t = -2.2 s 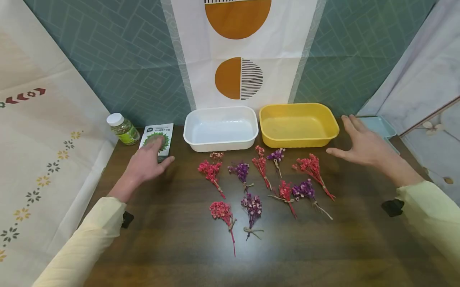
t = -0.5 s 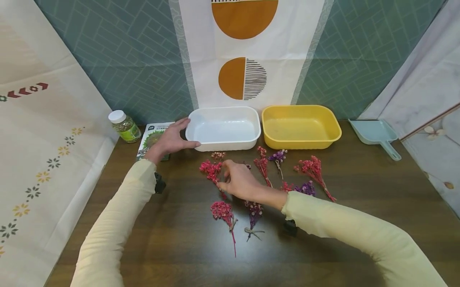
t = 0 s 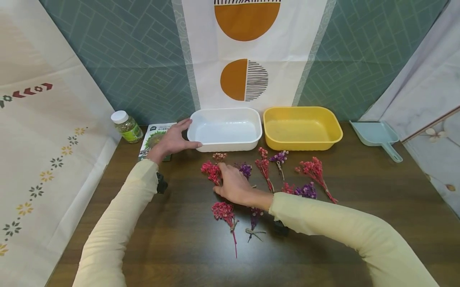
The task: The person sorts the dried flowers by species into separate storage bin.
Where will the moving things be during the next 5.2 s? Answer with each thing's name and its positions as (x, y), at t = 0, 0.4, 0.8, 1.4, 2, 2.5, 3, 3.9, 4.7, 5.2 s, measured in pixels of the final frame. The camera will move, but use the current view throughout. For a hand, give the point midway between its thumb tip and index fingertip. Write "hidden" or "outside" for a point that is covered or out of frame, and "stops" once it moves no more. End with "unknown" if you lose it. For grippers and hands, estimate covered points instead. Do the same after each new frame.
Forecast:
red dried flower bunch with pale tips: (213, 174) (213, 174) (213, 174) (214, 173) (218, 163) (223, 149) (222, 136) (219, 126) (220, 132) (223, 136)
right hand: (213, 177) (211, 177) (212, 176) (215, 176) (222, 166) (226, 152) (224, 137) (223, 124) stops

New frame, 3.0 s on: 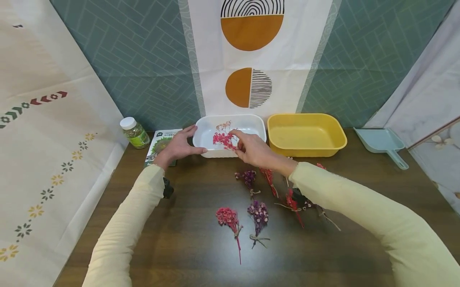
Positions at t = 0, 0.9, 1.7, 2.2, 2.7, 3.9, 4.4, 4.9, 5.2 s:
red dried flower bunch with pale tips: (226, 142) (223, 132) (225, 138) (227, 142) stops
right hand: (229, 143) (228, 131) (228, 134) (229, 134) (245, 132) (267, 169) stops

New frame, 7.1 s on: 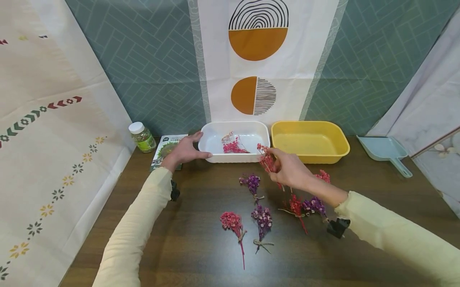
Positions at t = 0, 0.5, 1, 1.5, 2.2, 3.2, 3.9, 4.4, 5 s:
slender red dried flower bunch: (268, 162) (259, 152) (255, 144) (246, 135) (243, 136) (245, 141) stops
large red dried flower bunch: (323, 176) (323, 176) (323, 176) (323, 176) (323, 176) (323, 176) (323, 176) (323, 176) (332, 184)
right hand: (266, 162) (259, 151) (254, 144) (245, 135) (242, 136) (266, 146) (328, 177) (333, 193) (330, 194)

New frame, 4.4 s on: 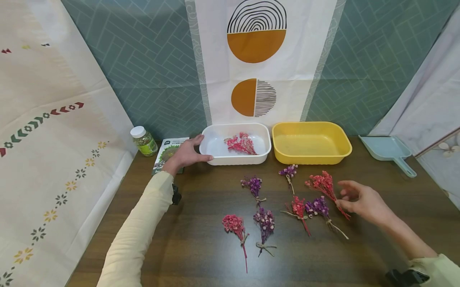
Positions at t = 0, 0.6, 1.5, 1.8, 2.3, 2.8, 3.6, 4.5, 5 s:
large red dried flower bunch: (327, 187) (329, 186) (333, 183) (333, 180) (330, 173) (313, 160) (279, 145) (247, 136) (231, 137)
right hand: (336, 194) (333, 195) (337, 195) (338, 191) (333, 182) (316, 170) (285, 154) (254, 145) (240, 142)

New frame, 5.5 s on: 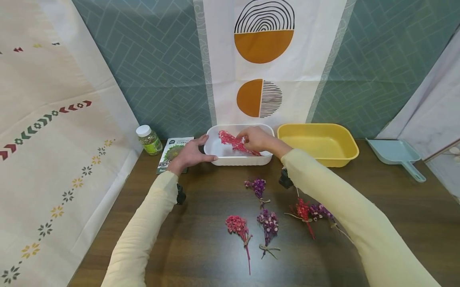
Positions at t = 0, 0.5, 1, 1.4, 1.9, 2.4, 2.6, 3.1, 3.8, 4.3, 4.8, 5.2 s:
large red dried flower bunch: (230, 140) (228, 148) stops
pink-red dried flower bunch with twine: (241, 230) (241, 230) (241, 230) (241, 230) (241, 230) (240, 230) (239, 229) (238, 226) (235, 225) (239, 209) (243, 181) (244, 162)
right hand: (238, 143) (237, 144) (248, 148) (247, 183) (243, 220) (238, 230) (237, 230) (237, 235) (236, 229) (239, 213) (246, 185) (246, 164)

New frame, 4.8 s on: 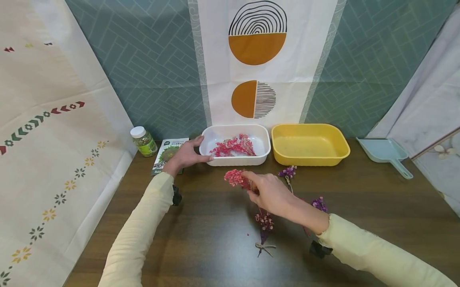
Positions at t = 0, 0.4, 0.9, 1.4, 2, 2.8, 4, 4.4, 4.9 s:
pink-red dried flower bunch with twine: (239, 180) (239, 161) (235, 148) (232, 145) (227, 147) (231, 148) stops
right hand: (241, 184) (241, 164) (238, 150) (233, 142) (228, 144) (270, 142) (297, 213) stops

